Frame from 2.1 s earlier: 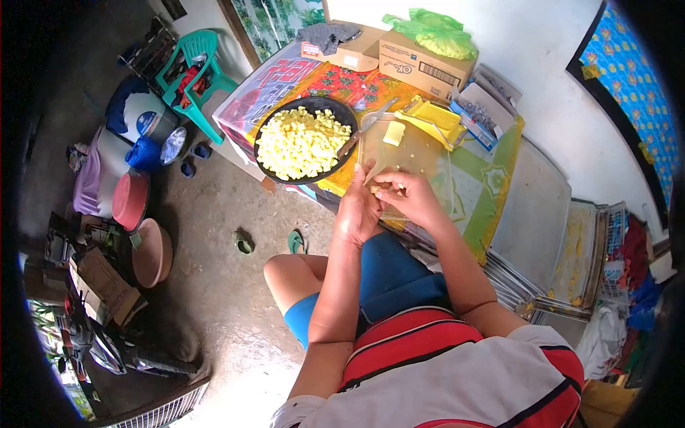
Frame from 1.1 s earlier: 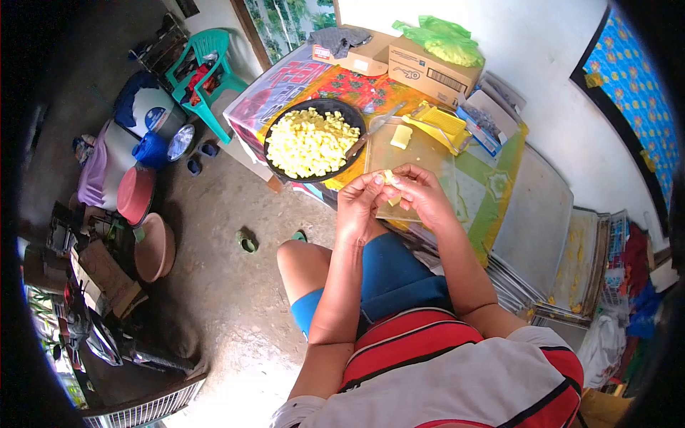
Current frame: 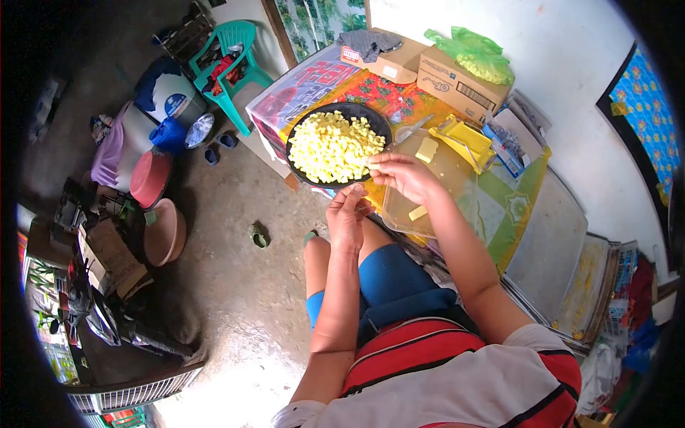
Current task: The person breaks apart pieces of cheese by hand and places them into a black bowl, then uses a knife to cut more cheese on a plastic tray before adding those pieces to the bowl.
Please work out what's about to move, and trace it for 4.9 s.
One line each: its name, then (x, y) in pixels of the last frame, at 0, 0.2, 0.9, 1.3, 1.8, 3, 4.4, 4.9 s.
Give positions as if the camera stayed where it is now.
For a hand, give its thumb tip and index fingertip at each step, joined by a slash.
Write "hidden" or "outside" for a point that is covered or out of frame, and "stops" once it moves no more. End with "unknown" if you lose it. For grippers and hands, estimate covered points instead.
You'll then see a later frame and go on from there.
small yellow cheese piece: (359, 187) (361, 186) (368, 189) (372, 193) (375, 194) (377, 197) (362, 195) (369, 193)
left hand: (355, 189)/(359, 187) (359, 186)/(361, 183) (363, 197)/(363, 190) (368, 201)/(368, 192) (369, 198)/(370, 190) (370, 199)/(375, 198) (353, 194)/(361, 198) (361, 192)/(370, 193)
right hand: (382, 165)/(372, 160) (391, 175)/(381, 170) (377, 196)/(373, 188) (379, 200)/(375, 189) (381, 203)/(375, 187) (384, 205)/(378, 189) (367, 143)/(367, 140) (378, 154)/(377, 145)

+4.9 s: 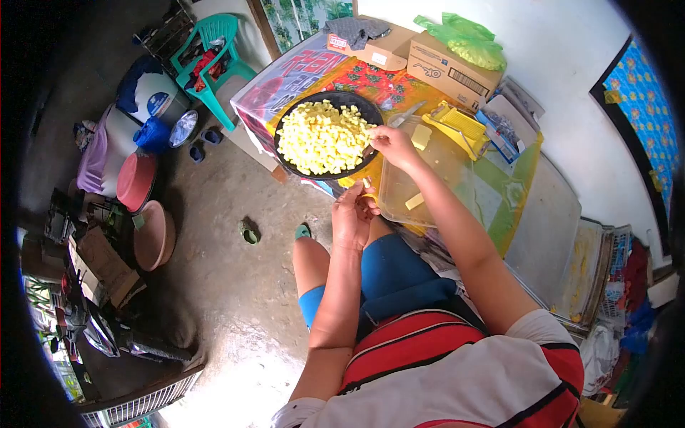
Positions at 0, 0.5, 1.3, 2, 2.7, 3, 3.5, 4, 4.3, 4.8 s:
narrow yellow cheese strip: (414, 201) (414, 201) (414, 201) (417, 191) (433, 197) (426, 199) (419, 196) (421, 196) (424, 195) (417, 198)
left hand: (357, 183)/(367, 183) (351, 182)/(360, 185) (375, 194)/(382, 194) (376, 192)/(381, 193) (409, 199)/(405, 194) (404, 195)/(402, 190) (409, 195)/(407, 193) (411, 198)/(411, 194) (413, 199)/(412, 195) (406, 201)/(406, 196)
right hand: (372, 142)/(370, 133) (367, 179)/(362, 166) (388, 194)/(383, 175) (418, 200)/(416, 188) (423, 208)/(424, 191) (418, 211)/(417, 194) (421, 198)/(424, 198) (424, 198)/(421, 196) (429, 194)/(424, 195) (422, 198)/(418, 196)

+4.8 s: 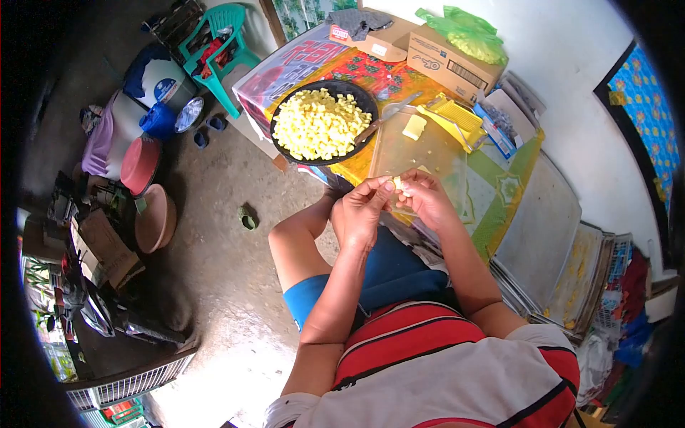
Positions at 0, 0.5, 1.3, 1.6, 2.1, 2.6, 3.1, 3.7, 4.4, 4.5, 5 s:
narrow yellow cheese strip: (398, 183) (392, 182) (389, 182) (388, 183) (391, 183) (401, 187) (389, 169) (375, 148) (384, 177) (386, 177) (395, 183)
left hand: (388, 186)/(389, 181) (386, 189)/(386, 183) (381, 190)/(382, 181) (382, 190)/(383, 181) (387, 188)/(391, 183) (389, 189)/(394, 187) (363, 183)/(370, 183) (352, 176)/(354, 172) (372, 178)/(373, 168) (373, 177)/(376, 170) (384, 179)/(386, 174)
right hand: (404, 184)/(401, 182) (400, 182)/(395, 176) (394, 184)/(390, 174) (392, 189)/(390, 178) (396, 189)/(394, 178) (406, 186)/(400, 176) (366, 114)/(369, 113) (381, 148)/(375, 139) (390, 181)/(388, 171) (394, 180)/(391, 170) (401, 183)/(399, 174)

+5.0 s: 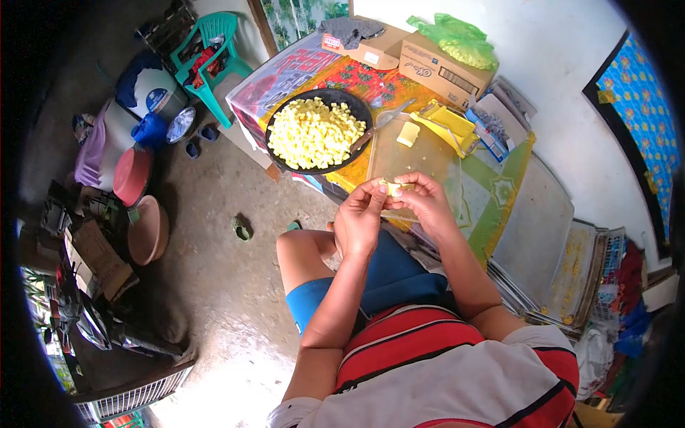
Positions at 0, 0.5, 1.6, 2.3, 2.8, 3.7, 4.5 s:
narrow yellow cheese strip: (394, 189) (397, 185) (402, 185) (408, 188) (408, 187) (406, 180) hidden
left hand: (383, 187)/(385, 182) (389, 186)/(390, 183) (386, 188)/(388, 186) (397, 193)/(397, 187) (398, 194)/(397, 190) (383, 183)/(394, 185) (357, 180)/(367, 180)
right hand: (400, 190)/(397, 180) (407, 186)/(398, 182) (406, 190)/(401, 180) (406, 195)/(405, 183) (404, 197)/(402, 185) (409, 183)/(404, 172) (348, 121)/(351, 117)

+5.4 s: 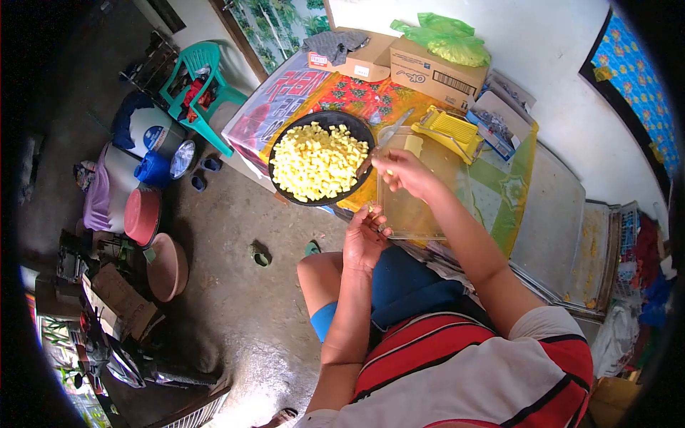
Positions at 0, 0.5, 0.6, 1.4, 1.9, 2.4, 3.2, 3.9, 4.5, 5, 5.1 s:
narrow yellow cheese strip: (390, 172) (425, 214) (425, 214) (423, 221) (417, 206) (416, 203) (406, 211) (402, 209) (398, 199) (407, 197) (409, 196)
left hand: (364, 208)/(373, 206) (396, 205)/(401, 204) (397, 207)/(402, 206) (394, 211)/(402, 215) (353, 164)/(342, 167) (330, 145)/(321, 143) (398, 212)/(400, 210) (399, 209)/(402, 208) (393, 193)/(397, 199) (398, 196)/(401, 198) (398, 197)/(400, 198)
right hand: (376, 166)/(376, 165) (412, 216)/(413, 201) (413, 215)/(412, 202) (407, 221)/(407, 208) (410, 211)/(405, 200) (417, 205)/(409, 195) (409, 214)/(405, 203) (408, 210)/(402, 201) (402, 197)/(397, 191) (410, 197)/(406, 190) (413, 197)/(409, 190)

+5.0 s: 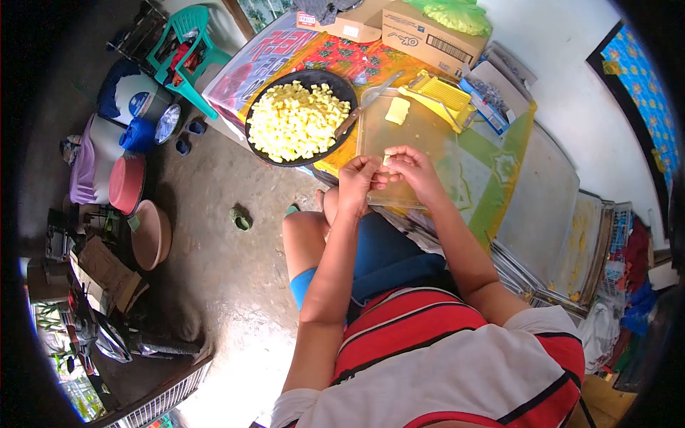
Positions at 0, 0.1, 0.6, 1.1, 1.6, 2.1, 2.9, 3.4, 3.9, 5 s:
rectangular yellow cheese slab: (419, 164) (419, 164) (419, 164) (419, 164) (419, 164) (419, 164) (419, 164) (410, 166) (410, 163) (401, 154)
left hand: (377, 159)/(380, 162) (376, 160)/(379, 161) (330, 177)/(340, 177) (322, 189)/(328, 188) (334, 190)/(340, 189) (342, 185)/(350, 186) (333, 188)/(341, 182) (353, 189)/(362, 183) (381, 171)/(380, 164) (393, 176)/(393, 157)
right hand: (390, 161)/(386, 154) (393, 161)/(389, 153) (339, 112)/(336, 107) (349, 113)/(349, 105) (377, 145)/(391, 114) (383, 139)/(397, 109) (400, 141)/(404, 126) (411, 169)/(409, 150) (408, 166)/(410, 149) (405, 174)/(406, 136)

